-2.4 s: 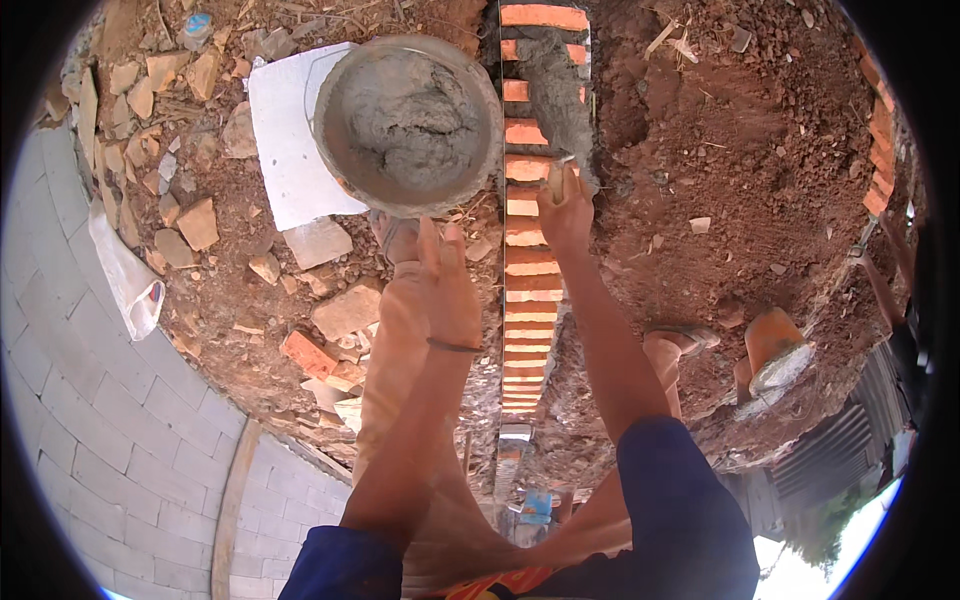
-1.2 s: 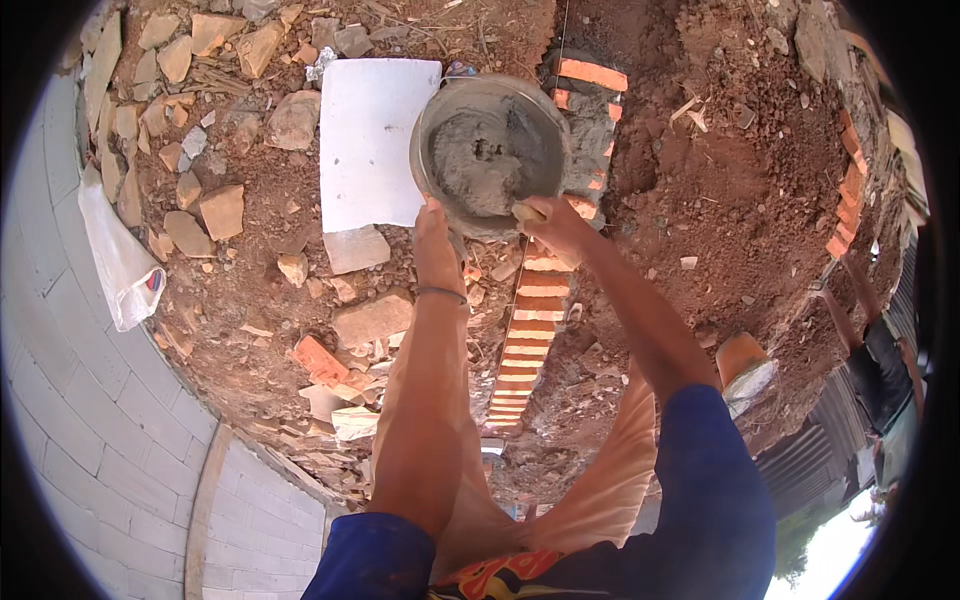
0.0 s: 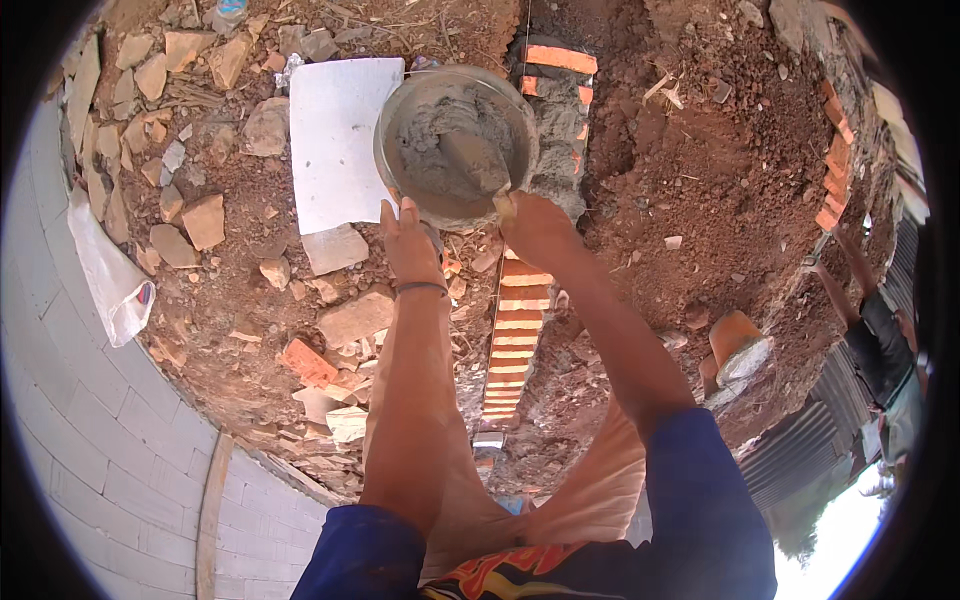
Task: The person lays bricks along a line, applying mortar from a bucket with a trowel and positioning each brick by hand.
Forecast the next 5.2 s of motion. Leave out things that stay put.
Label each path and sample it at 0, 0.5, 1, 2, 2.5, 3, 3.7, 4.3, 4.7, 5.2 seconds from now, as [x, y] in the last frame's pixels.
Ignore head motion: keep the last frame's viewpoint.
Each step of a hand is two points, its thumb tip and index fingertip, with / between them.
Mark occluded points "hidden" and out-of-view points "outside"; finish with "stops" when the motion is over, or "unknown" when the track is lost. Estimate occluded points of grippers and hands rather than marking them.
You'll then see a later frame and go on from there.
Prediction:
round bucket of mortar: [456, 145] [456, 149] [474, 151] [441, 146] [461, 151] [465, 154] [473, 143] [508, 169] [493, 169] [502, 139]
steel trowel with wooden handle: [483, 168] [454, 177] [492, 179] [565, 256] [513, 159] [462, 178] [476, 176] [561, 228] [554, 189] [622, 243]
left hand: [405, 204]/[391, 200] [409, 198]/[405, 187] [409, 177]/[421, 185] [396, 184]/[377, 180] [398, 169]/[367, 161] [404, 135]/[392, 133] [409, 109]/[398, 115] [476, 113]/[473, 119] [468, 92]/[457, 93] outside/[479, 40]
right hand: [513, 216]/[518, 208] [508, 227]/[504, 201] [481, 203]/[482, 208] [539, 304]/[555, 288] [530, 213]/[535, 197] [496, 239]/[503, 214] [495, 224]/[487, 211] [540, 264]/[553, 251] [537, 251]/[557, 231] [601, 275]/[607, 269]

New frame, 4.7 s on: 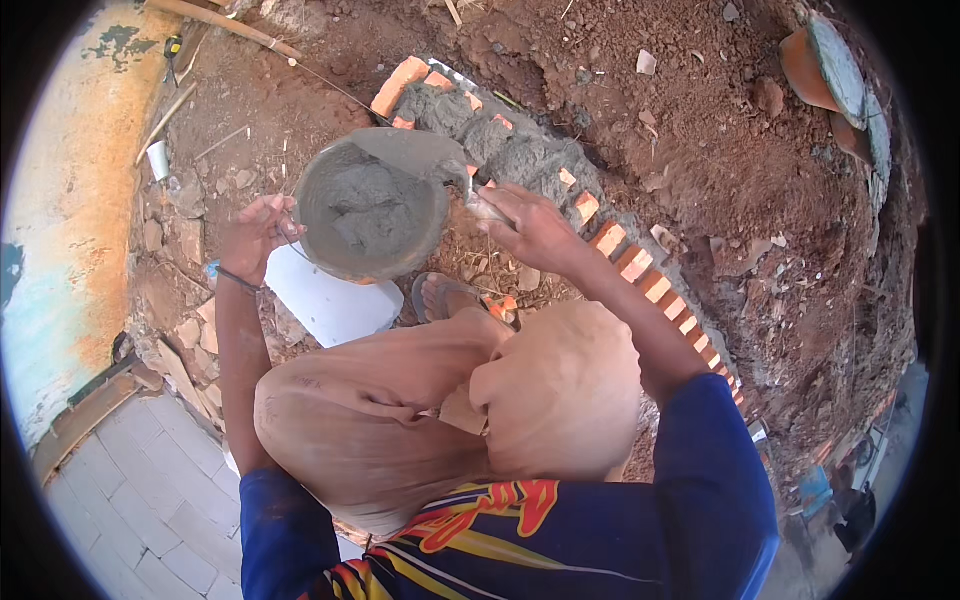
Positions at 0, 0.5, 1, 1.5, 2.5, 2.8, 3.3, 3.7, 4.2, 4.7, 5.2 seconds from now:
round bucket of mortar: [370, 206] [316, 188] [275, 162] [317, 143] [277, 183] [268, 177] stops
steel trowel with wooden handle: [435, 162] [586, 123] [295, 112] [305, 144] [389, 78] [441, 69] [410, 104] [457, 90] [449, 90] [432, 94] [447, 136]
left hand: [276, 192]/[289, 198] [182, 171]/[218, 178] [204, 165]/[220, 166] [238, 190]/[247, 179] [217, 220]/[219, 211] [252, 98]/[254, 94] [372, 60]/[380, 75] [384, 72]/[384, 85] [405, 85]/[408, 77] [343, 153]/[344, 142] [319, 225]/[322, 214]
right hand: [496, 219]/[497, 184] [608, 169]/[616, 159] [346, 118]/[350, 104] [330, 157]/[338, 148] [432, 71]/[429, 65] [475, 91]/[479, 84] [434, 128]/[445, 127] [466, 130]/[476, 139] [458, 132]/[472, 131] [455, 109]/[456, 124] [473, 143]/[491, 153]

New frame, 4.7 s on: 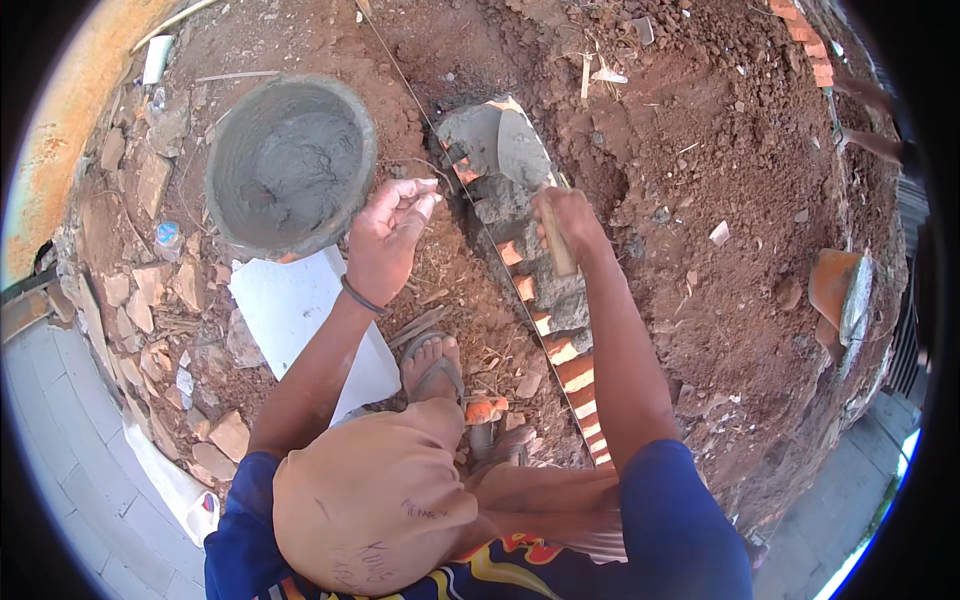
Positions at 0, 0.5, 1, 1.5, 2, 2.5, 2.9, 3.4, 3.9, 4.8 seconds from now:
steel trowel with wooden handle: [526, 157] [514, 208] [506, 161] [538, 161] [517, 182] [526, 177] [477, 168] [534, 206] [495, 206] [481, 220]
left hand: [423, 202]/[427, 185] [351, 280]/[356, 264] [339, 297]/[341, 279] [370, 279]/[374, 264] [404, 268]/[407, 252] [391, 277]/[396, 261] [372, 278]/[376, 264] [394, 271]/[398, 256] [390, 273]/[392, 255] [433, 255]/[438, 240]
right hand: [545, 190]/[535, 205] [542, 235]/[550, 249] [551, 185]/[549, 172] [540, 213]/[552, 215] [530, 232]/[542, 227] [523, 195]/[503, 204] [490, 205]/[485, 225] [530, 237]/[520, 254] [494, 241]/[502, 248] [485, 234]/[494, 245]

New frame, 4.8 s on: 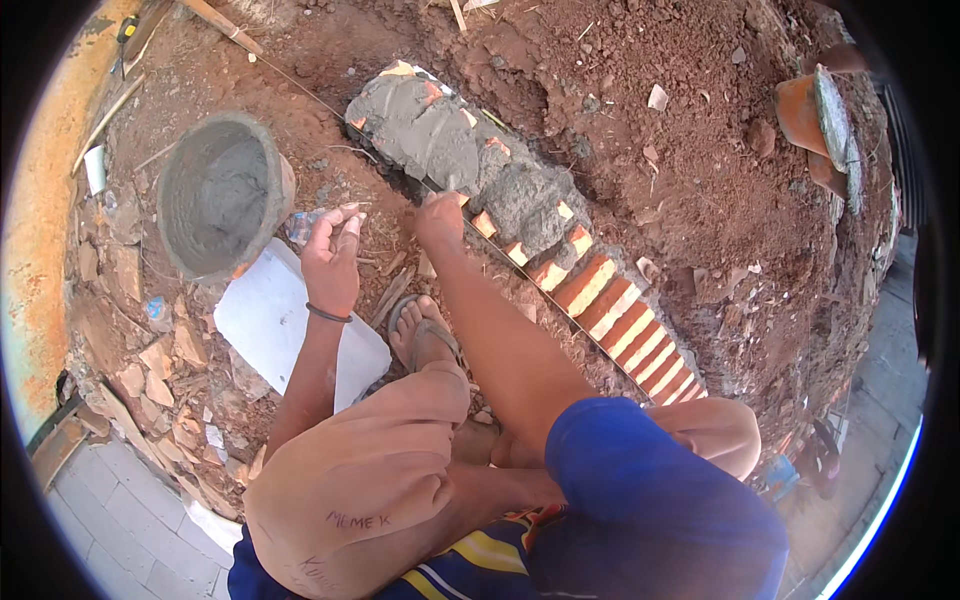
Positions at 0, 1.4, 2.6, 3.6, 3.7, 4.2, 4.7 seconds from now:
round bucket of mortar: [223, 196] [223, 196] [250, 181] [253, 176] [256, 173] [251, 179] [248, 186]
steel trowel with wooden handle: [425, 180] [464, 198] [291, 196] [479, 165] [493, 153] [527, 175] [516, 170]
left hand: [368, 217]/[369, 204] [143, 227]/[132, 221] [217, 216]/[205, 216] [208, 241]/[211, 237] [210, 239]/[211, 236] [206, 243]/[207, 238] [202, 247]/[204, 244]
right hand: [433, 191]/[447, 199] [460, 246]/[467, 246] [311, 191]/[331, 188] [517, 187]/[527, 185] [524, 181]/[534, 181] [552, 211]/[563, 218] [535, 171]/[550, 174]

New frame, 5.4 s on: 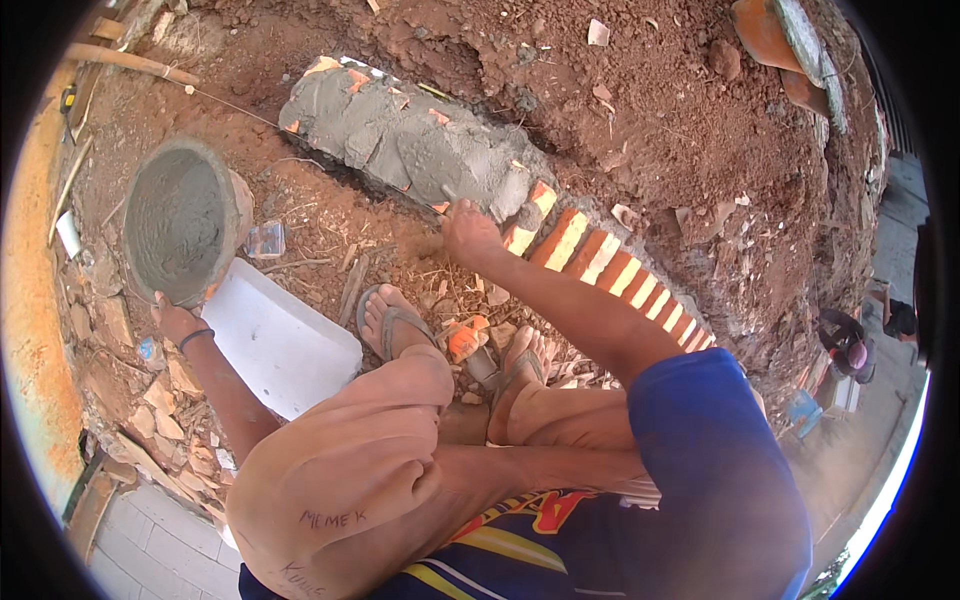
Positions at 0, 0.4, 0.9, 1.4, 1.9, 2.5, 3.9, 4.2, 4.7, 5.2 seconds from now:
round bucket of mortar: [185, 222] [186, 218] [194, 214] [184, 226] [193, 227] [190, 235] [193, 223] [192, 224] [198, 220] [209, 214]
steel trowel with wooden handle: [432, 169] [513, 225] [495, 125] [560, 154] [399, 93] [422, 84] [440, 168] [427, 197] [387, 127] [445, 210]
left hand: [157, 293]/[160, 290] [158, 283]/[164, 284] [163, 283]/[171, 284] [159, 296]/[165, 297] [164, 300]/[174, 299] [160, 300]/[169, 300] [168, 289]/[167, 297] [168, 291]/[164, 294] [165, 288]/[172, 298] [169, 276]/[178, 282]
right hand: [446, 220]/[459, 216] [495, 261]/[506, 271] [515, 172]/[522, 154] [585, 221]/[588, 207] [430, 134]/[436, 118] [463, 109]/[463, 94] [439, 206]/[437, 216] [462, 230]/[475, 226] [425, 159]/[438, 143] [476, 256]/[488, 240]

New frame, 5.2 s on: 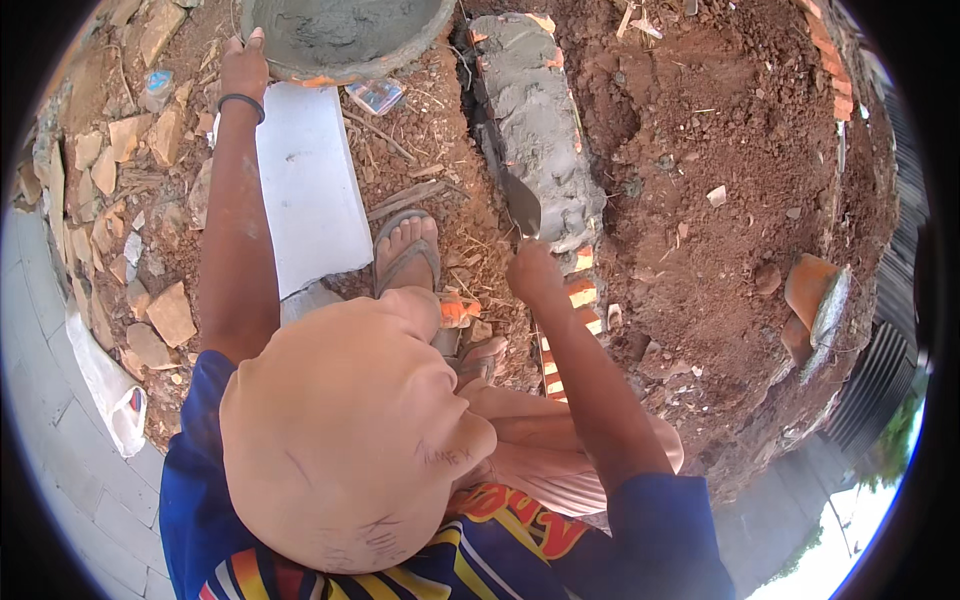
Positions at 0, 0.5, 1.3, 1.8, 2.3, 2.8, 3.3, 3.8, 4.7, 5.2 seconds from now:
round bucket of mortar: [348, 22] [372, 10] [351, 22] [319, 16] [306, 12] [321, 9] [323, 10] [414, 20] [534, 125] [567, 137]
steel trowel with wooden handle: [522, 206] [565, 50] [562, 111] [527, 197] [505, 155] [589, 185] [585, 272] outside [595, 274] [564, 284]
left hand: [258, 34]/[254, 49] [292, 8]/outside [263, 29]/[257, 11] [243, 33]/[237, 17] [232, 29]/[226, 25] [245, 14]/[241, 17] [248, 16]/[254, 15] [332, 18]/outside [466, 107]/[456, 29] [515, 108]/[512, 17]
right hand: [516, 257]/[530, 254] [594, 148]/[610, 128] [570, 146]/[573, 157] [505, 206]/[504, 219] [479, 187]/[487, 196] [607, 216]/[594, 234] [607, 311]/[607, 307] [541, 74]/[554, 61] [595, 354]/[596, 340] [555, 334]/[562, 325]

